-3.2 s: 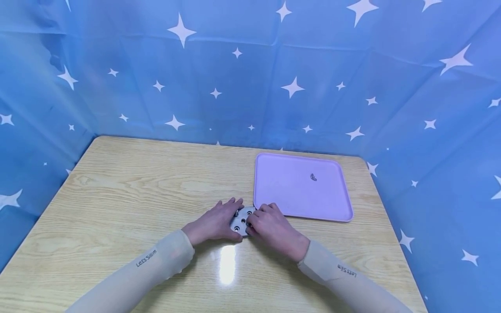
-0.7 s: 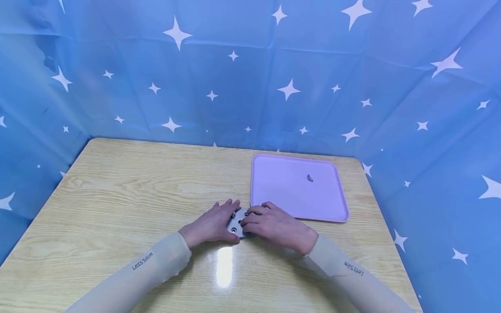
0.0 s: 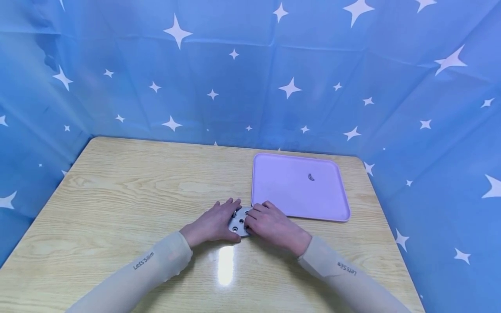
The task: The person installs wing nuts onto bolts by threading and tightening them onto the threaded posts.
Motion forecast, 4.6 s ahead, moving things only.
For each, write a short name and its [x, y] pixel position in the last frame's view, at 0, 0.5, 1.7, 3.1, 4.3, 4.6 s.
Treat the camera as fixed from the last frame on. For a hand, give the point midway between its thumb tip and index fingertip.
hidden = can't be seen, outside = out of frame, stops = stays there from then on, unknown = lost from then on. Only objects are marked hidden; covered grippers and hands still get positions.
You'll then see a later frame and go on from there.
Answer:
metal wing nut: hidden [247, 225] hidden [230, 212] stops
left hand: [248, 222] [248, 221] [248, 222] [248, 222] [226, 227] [223, 232]
right hand: [253, 227] [254, 227] [255, 231] [259, 226] [264, 226] [265, 218]

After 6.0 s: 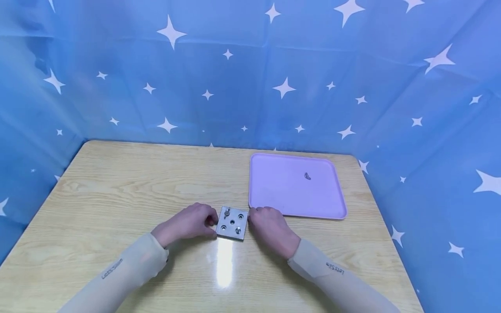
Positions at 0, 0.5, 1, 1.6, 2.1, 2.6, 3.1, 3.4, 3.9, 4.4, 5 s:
metal wing nut: [308, 176] [308, 176] [308, 176] [308, 176] [308, 176] [307, 176] [305, 176] [306, 177] [308, 176] [299, 181] [273, 195]
left hand: [221, 231] [226, 221] [232, 222] stops
right hand: [262, 218] [262, 220] [282, 198] [309, 177] [319, 164] [314, 176] [315, 177] [316, 179] [315, 179] [304, 183] [277, 198]

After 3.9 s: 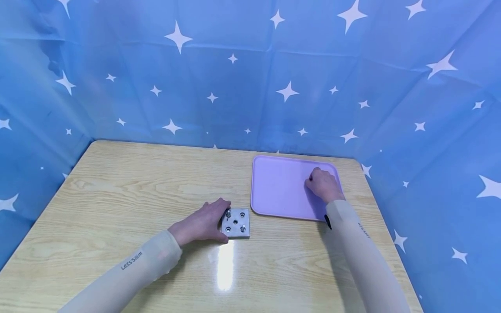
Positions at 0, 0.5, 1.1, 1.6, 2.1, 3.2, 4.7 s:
metal wing nut: [310, 178] [301, 184] [275, 196] [252, 216] [241, 226] stops
right hand: [317, 182] [307, 185] [279, 200] [256, 218] [247, 229] stops

